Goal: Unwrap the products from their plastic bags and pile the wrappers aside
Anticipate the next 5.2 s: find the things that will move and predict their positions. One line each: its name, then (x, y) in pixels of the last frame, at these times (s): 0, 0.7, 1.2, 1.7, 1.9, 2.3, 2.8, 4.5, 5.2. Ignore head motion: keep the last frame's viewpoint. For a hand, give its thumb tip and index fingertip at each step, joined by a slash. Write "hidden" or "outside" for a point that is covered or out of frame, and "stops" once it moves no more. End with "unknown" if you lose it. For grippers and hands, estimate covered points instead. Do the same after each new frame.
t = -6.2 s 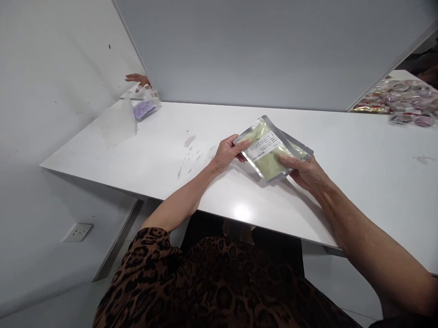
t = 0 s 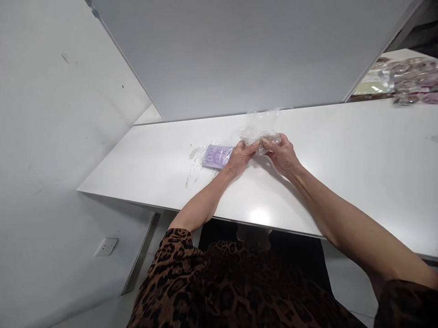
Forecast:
clear plastic wrap of snacks: (262, 135) (256, 134) (274, 139) (269, 124) (268, 128) (280, 161) (283, 166) (294, 149) (304, 162)
left hand: (260, 140)/(253, 136) (264, 149)/(246, 131) (259, 141)/(246, 133) (242, 136)/(245, 133) (236, 134)/(240, 131) (249, 136)/(252, 136) (256, 139)/(260, 140) (263, 156)/(264, 146) (263, 155)/(242, 135)
right hand: (262, 140)/(269, 138) (259, 144)/(264, 140) (297, 118)/(287, 128) (301, 119)/(297, 126) (303, 121)/(305, 127) (289, 127)/(292, 131) (264, 141)/(280, 149) (331, 111)/(329, 115) (351, 102)/(341, 107)

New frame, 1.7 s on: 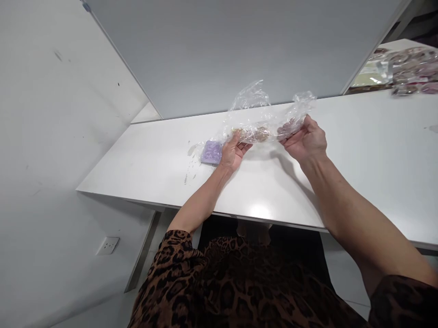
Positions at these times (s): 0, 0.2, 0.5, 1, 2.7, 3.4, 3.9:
clear plastic wrap of snacks: (267, 118) (266, 123) (279, 155) (280, 159) (288, 143) (301, 155) (349, 140)
small brown snack packet: hidden hidden hidden hidden (266, 146) (267, 152) (311, 155)
left hand: (239, 131)/(242, 128) (233, 129)/(238, 126) (247, 131)/(249, 131) (254, 133)/(258, 134) (261, 150)/(262, 141) (261, 149)/(240, 130) (268, 147)/(271, 138)
right hand: (298, 111)/(294, 120) (301, 115)/(303, 121) (286, 121)/(290, 125) (262, 135)/(278, 142) (329, 101)/(326, 107) (348, 91)/(339, 97) (412, 71)/(420, 67)

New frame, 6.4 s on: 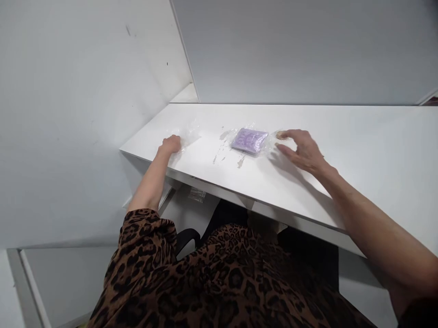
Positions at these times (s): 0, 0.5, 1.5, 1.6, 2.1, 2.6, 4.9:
stack of purple sachets: (250, 140) (260, 129) (277, 136) (274, 137) (282, 140) (282, 145) (270, 134)
clear plastic wrap of snacks: (175, 109) (178, 137) stops
clear plastic wrap of sachets: (251, 139) (255, 131) (272, 125) (269, 126) (309, 117) (279, 133) (283, 148)
right hand: (276, 146)/(277, 139) (259, 135)/(264, 138) (299, 122)/(293, 130) (279, 139)/(287, 127) (331, 114)/(338, 122) (296, 131)/(311, 114) (277, 141)/(271, 130)

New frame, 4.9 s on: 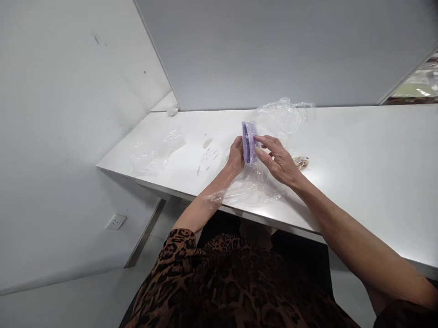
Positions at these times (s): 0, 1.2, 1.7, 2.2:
stack of purple sachets: (249, 142) (260, 138) (264, 147) (265, 152)
clear plastic wrap of sachets: (264, 155) (255, 165) (260, 175) (256, 178)
right hand: (255, 150)/(250, 138) (278, 130)/(274, 135) (284, 126)/(271, 145) (261, 138)/(267, 146)

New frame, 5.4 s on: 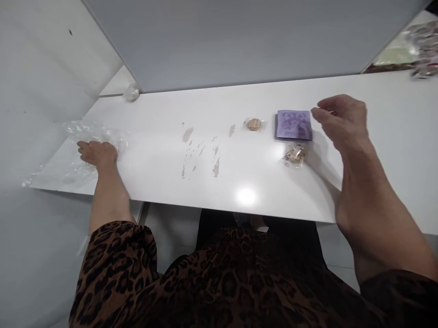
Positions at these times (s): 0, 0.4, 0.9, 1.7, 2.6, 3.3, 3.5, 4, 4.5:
stack of purple sachets: (294, 126) (293, 125) (302, 113) (224, 103) hidden (222, 112) (223, 112) (259, 116) (275, 117)
small round tan snack packet: (254, 124) (254, 124) (254, 124) (254, 124) (250, 121) (289, 134) (292, 134) outside (435, 20)
small brown snack packet: (295, 155) (295, 155) (295, 155) (303, 152) (256, 125) (297, 136) (301, 139) outside outside
left hand: (102, 145)/(99, 145) (111, 146)/(98, 142) (257, 124)/(252, 111) (220, 105)/(218, 101) unknown
right hand: (312, 113)/(315, 107) (286, 127)/(304, 118) (289, 110)/(300, 109) (293, 163)/(287, 148) (245, 128)/(257, 119) (290, 140)/(298, 132) (291, 142)/(303, 136) outside (425, 18)/(437, 13)

